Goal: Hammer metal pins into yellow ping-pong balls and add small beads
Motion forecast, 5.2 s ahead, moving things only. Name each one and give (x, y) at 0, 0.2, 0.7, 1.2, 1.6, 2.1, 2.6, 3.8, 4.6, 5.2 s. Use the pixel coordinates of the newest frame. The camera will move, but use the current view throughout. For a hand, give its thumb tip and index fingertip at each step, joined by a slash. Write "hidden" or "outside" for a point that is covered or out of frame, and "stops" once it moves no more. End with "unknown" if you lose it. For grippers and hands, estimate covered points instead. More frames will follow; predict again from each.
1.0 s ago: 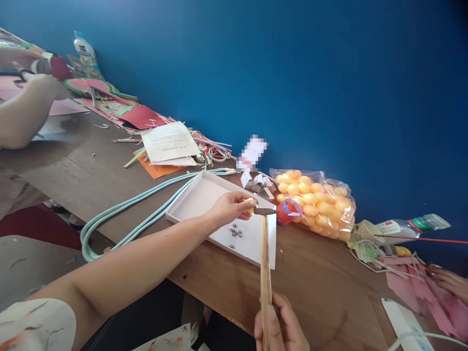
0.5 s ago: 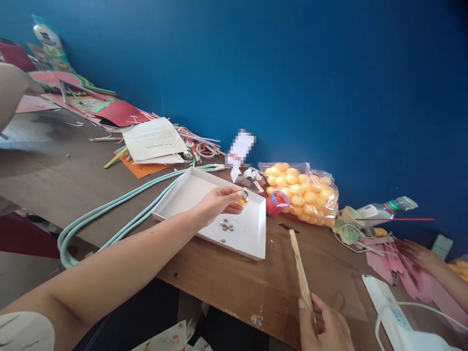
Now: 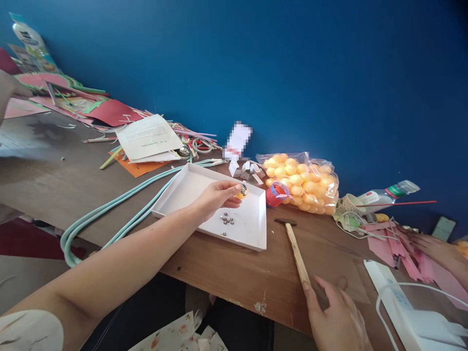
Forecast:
small hammer with wooden handle: (301, 265) (297, 256) stops
right hand: (308, 282)/(312, 277) (290, 255)/(289, 248) (238, 211)/(236, 213) (245, 209)/(243, 212) (249, 201)/(249, 202) (246, 201)/(246, 202) (248, 200)/(249, 201) (250, 200)/(252, 200) stops

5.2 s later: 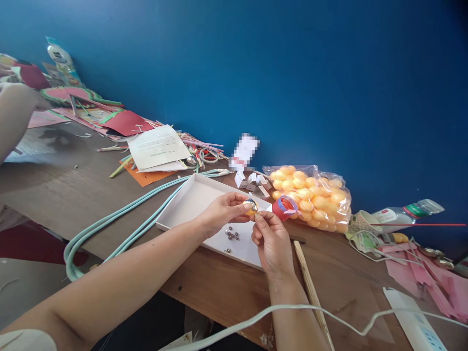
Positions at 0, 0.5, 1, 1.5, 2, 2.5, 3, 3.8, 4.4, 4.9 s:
right hand: (258, 215)/(260, 216) (257, 215)/(259, 216) (257, 215)/(259, 217) (257, 215)/(258, 216) (257, 216)/(259, 217) (256, 215)/(260, 218) (256, 216)/(260, 215) (264, 214)/(261, 216) (308, 281)/(295, 280) unknown

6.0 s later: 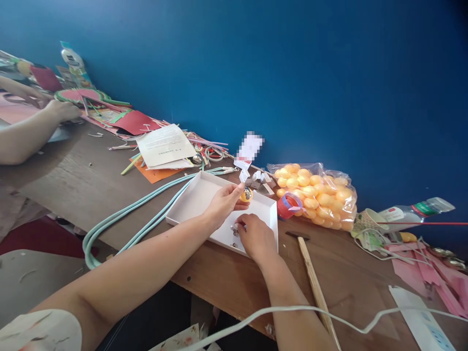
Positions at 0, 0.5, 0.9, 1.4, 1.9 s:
yellow ball with metal cap: (245, 196) (247, 196) (252, 198) stops
left hand: (245, 183)/(246, 192) (247, 183)/(250, 194) (255, 195)/(254, 199) stops
right hand: (241, 224)/(237, 224) (251, 215)/(252, 219) (262, 210)/(261, 213) (271, 210)/(269, 212) (273, 208)/(269, 212)

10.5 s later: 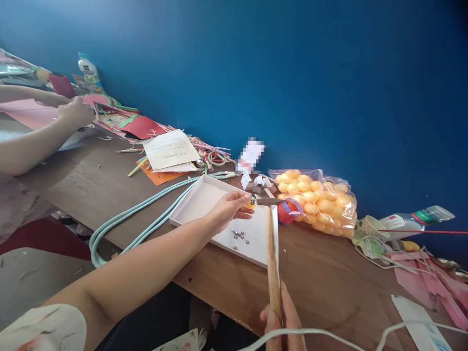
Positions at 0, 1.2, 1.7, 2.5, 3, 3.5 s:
yellow ball with metal cap: (250, 203) (250, 204) (249, 203) (246, 200) (254, 207) (260, 213)
left hand: (252, 195)/(251, 200) (255, 197)/(252, 202) (254, 194)/(251, 200) (250, 191)/(248, 198) (259, 202)/(257, 206) (264, 210)/(263, 215)

